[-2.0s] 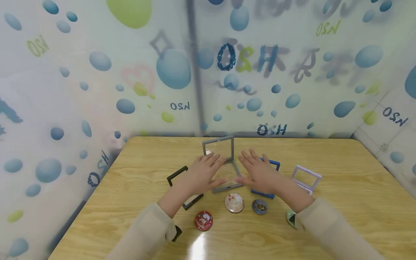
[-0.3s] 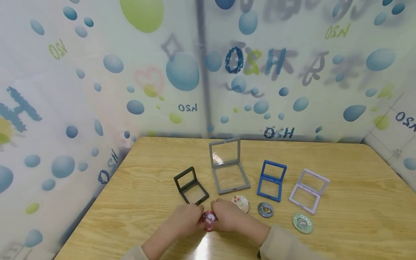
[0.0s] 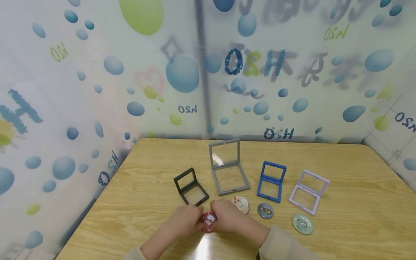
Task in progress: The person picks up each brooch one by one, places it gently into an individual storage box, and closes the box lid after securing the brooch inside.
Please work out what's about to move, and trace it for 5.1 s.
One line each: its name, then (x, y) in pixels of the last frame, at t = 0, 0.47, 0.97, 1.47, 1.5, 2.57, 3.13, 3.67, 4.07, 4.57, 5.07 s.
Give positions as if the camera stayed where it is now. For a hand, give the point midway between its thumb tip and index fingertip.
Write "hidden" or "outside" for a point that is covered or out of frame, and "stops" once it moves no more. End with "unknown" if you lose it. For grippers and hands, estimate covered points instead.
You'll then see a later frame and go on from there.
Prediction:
red round brooch: (208, 222) (207, 221) (202, 209) (195, 195) stops
left hand: (199, 225) (198, 223) (192, 209) (186, 195) (186, 195) (186, 195) (185, 197) (185, 197) (184, 198) (169, 190) (175, 182)
right hand: (210, 223) (210, 218) (205, 208) (198, 195) (198, 195) (197, 195) (197, 195) (197, 194) (197, 194) (199, 194) (203, 198)

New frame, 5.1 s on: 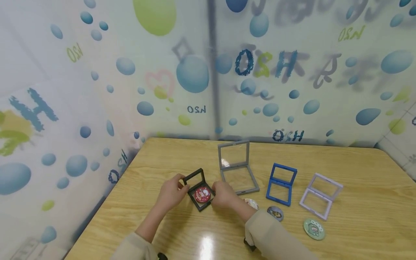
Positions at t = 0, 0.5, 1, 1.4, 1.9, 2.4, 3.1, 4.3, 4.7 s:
left hand: (184, 182) (185, 183) (187, 186) (192, 194) (194, 202) (196, 195) (197, 195) (198, 195) (212, 199)
right hand: (212, 199) (211, 199) (211, 199) (211, 199) (211, 199) (211, 199) (210, 199) (214, 199) (236, 196)

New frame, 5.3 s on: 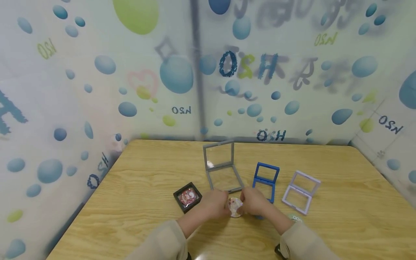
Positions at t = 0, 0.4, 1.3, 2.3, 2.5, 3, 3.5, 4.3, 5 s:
cream round brooch: (235, 207) (235, 207) (229, 195) (224, 176) stops
left hand: (222, 210) (224, 209) (219, 194) (214, 176) (214, 178) (215, 182) (215, 183) (206, 176) (205, 157)
right hand: (236, 209) (235, 209) (232, 194) (227, 177) (227, 178) (227, 178) (226, 181) (232, 180) (235, 191)

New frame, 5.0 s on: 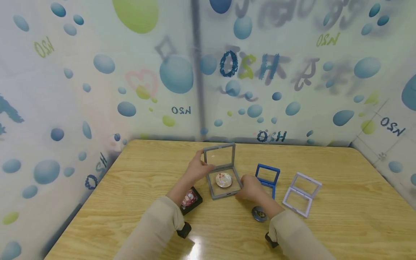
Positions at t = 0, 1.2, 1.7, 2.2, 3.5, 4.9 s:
gray hinged display box: (222, 171) (226, 180) stops
left hand: (205, 158) (214, 177) (215, 185) (216, 184) (218, 184) (252, 214)
right hand: (235, 192) (237, 195) (237, 193) (236, 192) (237, 193) (260, 218)

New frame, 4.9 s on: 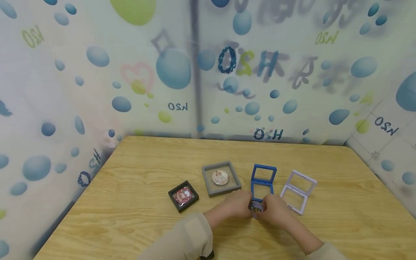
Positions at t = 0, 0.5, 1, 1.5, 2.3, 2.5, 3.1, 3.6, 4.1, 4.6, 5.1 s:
blue-gray round brooch: (257, 207) (257, 204) (261, 192) stops
left hand: (248, 212) (245, 208) (252, 193) (255, 190) (254, 193) (253, 193) (252, 194) (252, 192) (249, 167) (254, 167) (255, 170)
right hand: (257, 216) (258, 211) (261, 199) (265, 195) (265, 194) (265, 194) (264, 194) (265, 195) (269, 199) (268, 205) (267, 204)

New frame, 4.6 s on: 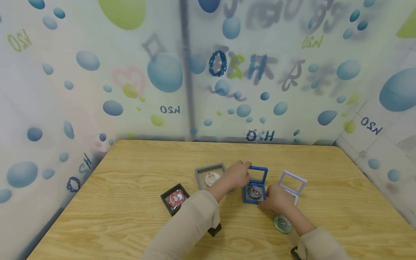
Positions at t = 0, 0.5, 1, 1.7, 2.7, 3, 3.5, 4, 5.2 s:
green round brooch: (283, 224) (283, 224) (283, 224) (283, 224) (283, 224) (283, 224) (283, 224) (283, 224) (284, 202)
left hand: (246, 168) (247, 171) (248, 179) (247, 190) (251, 192) (250, 192) (252, 194) (271, 219) (276, 200)
right hand: (260, 205) (259, 205) (259, 204) (258, 203) (259, 204) (259, 204) (262, 206) (285, 223) (286, 207)

